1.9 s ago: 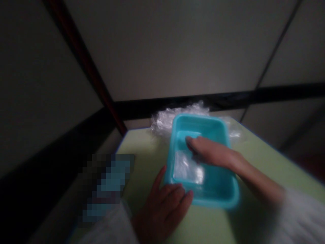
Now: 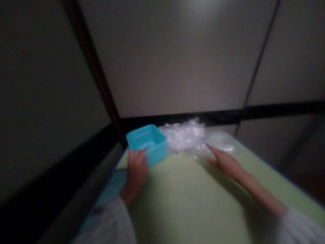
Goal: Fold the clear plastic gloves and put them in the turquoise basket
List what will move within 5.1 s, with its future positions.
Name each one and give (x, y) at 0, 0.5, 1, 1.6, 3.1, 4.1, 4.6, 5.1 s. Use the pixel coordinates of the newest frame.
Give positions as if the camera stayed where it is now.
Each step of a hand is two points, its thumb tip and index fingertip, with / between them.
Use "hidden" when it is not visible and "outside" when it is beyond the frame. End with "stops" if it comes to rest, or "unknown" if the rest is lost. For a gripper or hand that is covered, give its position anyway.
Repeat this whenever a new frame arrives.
clear plastic glove: (202, 150) (192, 159) (182, 183) (202, 211) (195, 216) (196, 218) (197, 218) (195, 223)
left hand: (147, 156)/(149, 151) (164, 168)/(164, 155) (169, 180)/(185, 182) (177, 192)/(181, 182) (184, 205)/(182, 179) (178, 196)/(181, 181) (179, 198)/(184, 185) (178, 198)/(179, 178)
right hand: (208, 158)/(207, 146) (200, 172)/(194, 151) (202, 181)/(194, 166) (195, 176)/(193, 156) (192, 180)/(190, 168) (195, 199)/(196, 188) (194, 179)/(196, 173) (184, 208)/(182, 176)

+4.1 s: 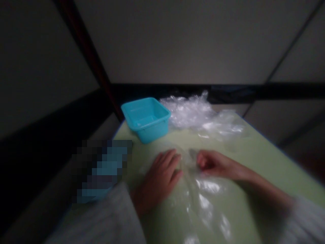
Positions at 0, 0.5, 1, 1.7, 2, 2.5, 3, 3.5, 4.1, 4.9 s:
clear plastic glove: (198, 193) (199, 193) (196, 196) (194, 191) (197, 191) (211, 154) (191, 186) (204, 195) (207, 186) (197, 186)
left hand: (180, 172)/(183, 158) (181, 174)/(186, 162) (179, 174)/(181, 155) (168, 158)/(168, 150) (178, 167)/(180, 171) (175, 155)/(192, 158) (172, 151)/(190, 162) (182, 174)/(180, 156) (176, 166)/(170, 145) (180, 180)/(184, 159)
right hand: (200, 178)/(201, 167) (201, 159)/(203, 153) (186, 184)/(185, 153) (202, 150)/(202, 142) (203, 149)/(208, 153) (250, 111)/(251, 117) outside/(209, 226) (209, 149)/(208, 151) (220, 143)/(217, 133) (194, 172)/(190, 148)

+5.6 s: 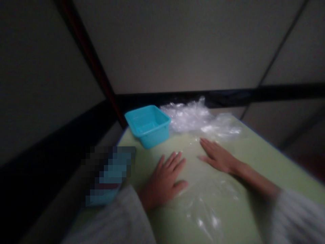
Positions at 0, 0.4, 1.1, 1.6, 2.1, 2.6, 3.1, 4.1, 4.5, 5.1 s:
clear plastic glove: (201, 186) (201, 189) (199, 189) (198, 189) (198, 185) (195, 185) (193, 177) (189, 174) stops
left hand: (185, 183)/(187, 161) (184, 181)/(185, 164) (183, 176)/(184, 159) (182, 184)/(185, 161) (185, 188)/(187, 161) (188, 190)/(188, 161) (181, 220)/(186, 181) (170, 192)/(181, 167) (169, 178)/(176, 161) (186, 188)/(187, 166)
right hand: (200, 158)/(199, 142) (199, 158)/(195, 147) (198, 170)/(189, 149) (198, 180)/(189, 152) (204, 169)/(195, 147) (210, 211)/(209, 203) (223, 206)/(218, 215) (200, 194)/(202, 200) (199, 186)/(201, 192) (192, 178)/(189, 155)

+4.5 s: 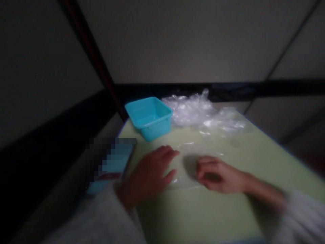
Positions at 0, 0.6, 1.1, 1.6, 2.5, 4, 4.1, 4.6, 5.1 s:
clear plastic glove: (189, 167) (190, 167) (188, 165) (193, 168) (196, 185) (194, 183) (195, 184) (194, 184) (192, 183)
left hand: (170, 170)/(178, 154) (186, 180)/(188, 159) (186, 179)/(185, 155) (185, 175)/(192, 164) (177, 163)/(182, 151) (177, 164)/(172, 146) (176, 165)/(171, 147) (178, 168)/(176, 148) (171, 155)/(169, 141)
right hand: (201, 179)/(203, 184) (193, 171)/(191, 148) (192, 171)/(191, 149) (209, 150)/(203, 147) (205, 155)/(194, 150) (204, 157)/(198, 138) (203, 159)/(196, 140) (199, 180)/(189, 152) (203, 156)/(194, 148)

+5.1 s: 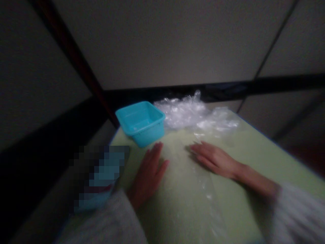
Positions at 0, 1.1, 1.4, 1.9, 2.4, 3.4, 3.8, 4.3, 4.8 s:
clear plastic glove: (188, 190) (186, 187) (187, 184) (187, 160) (185, 155) (182, 157) (183, 158) (183, 155) (184, 155)
left hand: (166, 162)/(163, 147) (168, 156)/(174, 165) (170, 157)/(175, 169) (176, 172)/(177, 176) (173, 166)/(171, 172) (168, 166)/(163, 155) (169, 168)/(164, 154) (168, 169)/(161, 151) (168, 171)/(162, 152)
right hand: (198, 161)/(188, 153) (220, 241)/(225, 237) (220, 226)/(222, 230) (205, 147)/(203, 153) (201, 167)/(196, 151) (198, 155)/(199, 142) (199, 155)/(200, 141) (203, 153)/(205, 138) (207, 161)/(204, 141)

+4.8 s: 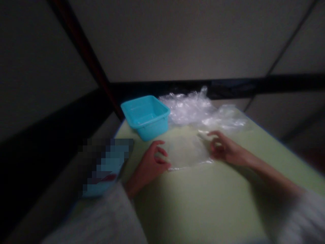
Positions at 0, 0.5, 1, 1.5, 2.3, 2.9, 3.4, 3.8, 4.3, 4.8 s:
clear plastic glove: (187, 150) (188, 155) (189, 156) (185, 155) (187, 155) stops
left hand: (171, 166)/(165, 146) (172, 173)/(167, 147) (171, 169)/(168, 147) (185, 192)/(186, 160) (188, 204)/(191, 167) (188, 207)/(194, 169) unknown
right hand: (211, 158)/(209, 139) (213, 163)/(206, 141) (211, 161)/(204, 142) (202, 187)/(190, 152) (211, 207)/(190, 167) (213, 199)/(195, 159) (208, 210)/(192, 165) (213, 203)/(198, 164) (204, 167)/(195, 146) (205, 171)/(195, 146)

